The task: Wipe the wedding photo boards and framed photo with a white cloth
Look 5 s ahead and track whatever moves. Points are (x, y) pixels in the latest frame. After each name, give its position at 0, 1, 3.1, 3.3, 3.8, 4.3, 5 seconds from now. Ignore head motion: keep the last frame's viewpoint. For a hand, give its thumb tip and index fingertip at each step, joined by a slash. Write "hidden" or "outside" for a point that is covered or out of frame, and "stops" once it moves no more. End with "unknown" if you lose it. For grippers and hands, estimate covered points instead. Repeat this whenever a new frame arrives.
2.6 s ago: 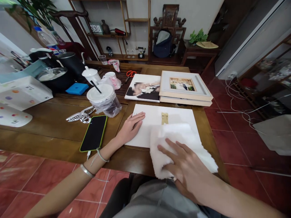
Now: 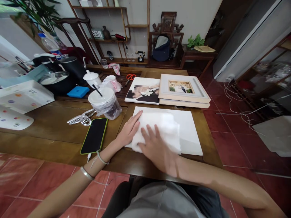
white cloth: (157, 130) (150, 112) (199, 154) (202, 111) (182, 125) (183, 127) (176, 138)
left hand: (139, 122)/(143, 112) (142, 126)/(144, 126) (143, 126)/(148, 124) stops
right hand: (142, 146)/(140, 144) (144, 118)/(137, 118) (230, 164)/(208, 168) (212, 131)/(201, 133) (179, 143)/(168, 139) (199, 142)/(185, 141) (164, 155)/(160, 154)

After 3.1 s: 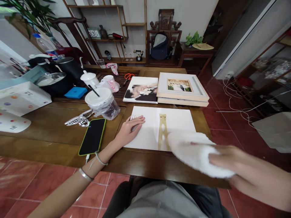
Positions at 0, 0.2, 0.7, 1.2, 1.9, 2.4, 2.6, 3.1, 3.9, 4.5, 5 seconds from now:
white cloth: (198, 153) (201, 109) (180, 124) (181, 125) (175, 137) (169, 125) (168, 119) (167, 134) (160, 120) (164, 153) (157, 123)
left hand: (141, 125)/(146, 123) (141, 125)/(146, 123) (142, 125)/(146, 123) (141, 125)/(146, 123) (142, 125)/(147, 123) (141, 125)/(146, 123) (141, 124)/(146, 121) (140, 123)/(145, 118) (139, 122)/(145, 118) (138, 120)/(143, 116) (135, 120)/(140, 113)
right hand: (229, 163)/(207, 167) (211, 129)/(200, 132) (178, 142)/(167, 138) (198, 140)/(184, 140) (163, 155)/(159, 153) (164, 138)/(155, 135) (161, 131)/(152, 125) (154, 154)/(149, 150) (150, 130)/(143, 124) (157, 173)/(147, 171) (150, 137)/(141, 136)

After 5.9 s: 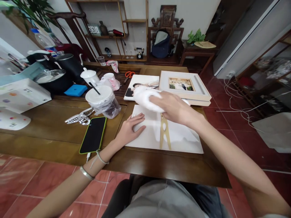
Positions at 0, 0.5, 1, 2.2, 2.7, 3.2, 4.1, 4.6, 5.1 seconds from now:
white cloth: (150, 99) (153, 108) (179, 110) (209, 102) (188, 118) (191, 141) (190, 146) (181, 118) (179, 132)
right hand: (165, 109)/(147, 104) (155, 109)/(143, 106) (185, 113)/(172, 104) (222, 120)/(206, 112) (188, 134)/(176, 131) (205, 158)/(185, 158) (198, 167)/(176, 167) (183, 132)/(168, 126) (175, 150)/(163, 147)

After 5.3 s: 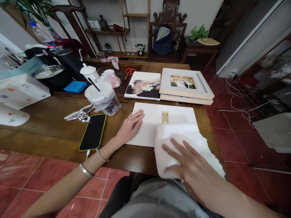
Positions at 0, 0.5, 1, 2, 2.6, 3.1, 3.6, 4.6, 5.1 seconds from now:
white cloth: (186, 151) (174, 115) (177, 150) (166, 138) (167, 109) (153, 127) (161, 120) (180, 112) (219, 99)
left hand: (143, 121)/(147, 116) (142, 120)/(147, 115) (143, 121)/(147, 116) (141, 119)/(146, 116) (138, 116)/(145, 113) (132, 113)/(139, 108) (145, 125)/(148, 120) (144, 122)/(149, 119) (144, 122)/(147, 114)
right hand: (183, 170)/(165, 167) (170, 129)/(157, 121) (171, 173)/(157, 168) (160, 158)/(149, 155) (166, 122)/(155, 118) (146, 143)/(134, 141) (177, 132)/(159, 125) (183, 111)/(167, 102) (221, 117)/(214, 112)

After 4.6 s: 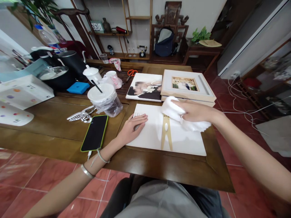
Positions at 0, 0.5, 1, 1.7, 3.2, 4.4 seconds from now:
white cloth: (182, 114) (221, 102) (191, 119) (210, 148) (179, 116) (170, 115)
right hand: (185, 114)/(169, 104) (224, 120)/(216, 115) (193, 132)/(180, 128) (236, 158)/(214, 146) (178, 129)/(165, 121) (168, 127)/(155, 121)

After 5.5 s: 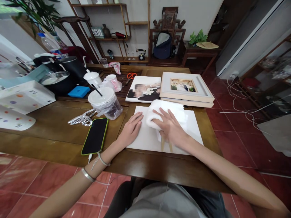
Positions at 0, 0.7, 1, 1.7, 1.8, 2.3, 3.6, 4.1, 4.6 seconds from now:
white cloth: (166, 116) (162, 154) (162, 121) (155, 140) (157, 147) (166, 100) hidden (192, 120) (199, 144)
left hand: (142, 122)/(146, 116) (142, 122)/(146, 117) (141, 121)/(146, 117) (137, 120)/(142, 113) (138, 120)/(144, 115) (145, 127)/(148, 121) stops
right hand: (164, 130)/(152, 122) (156, 182)/(145, 171) (171, 137)/(157, 124) (145, 158)/(140, 157) (153, 167)/(144, 166) (171, 119)/(156, 110) unknown

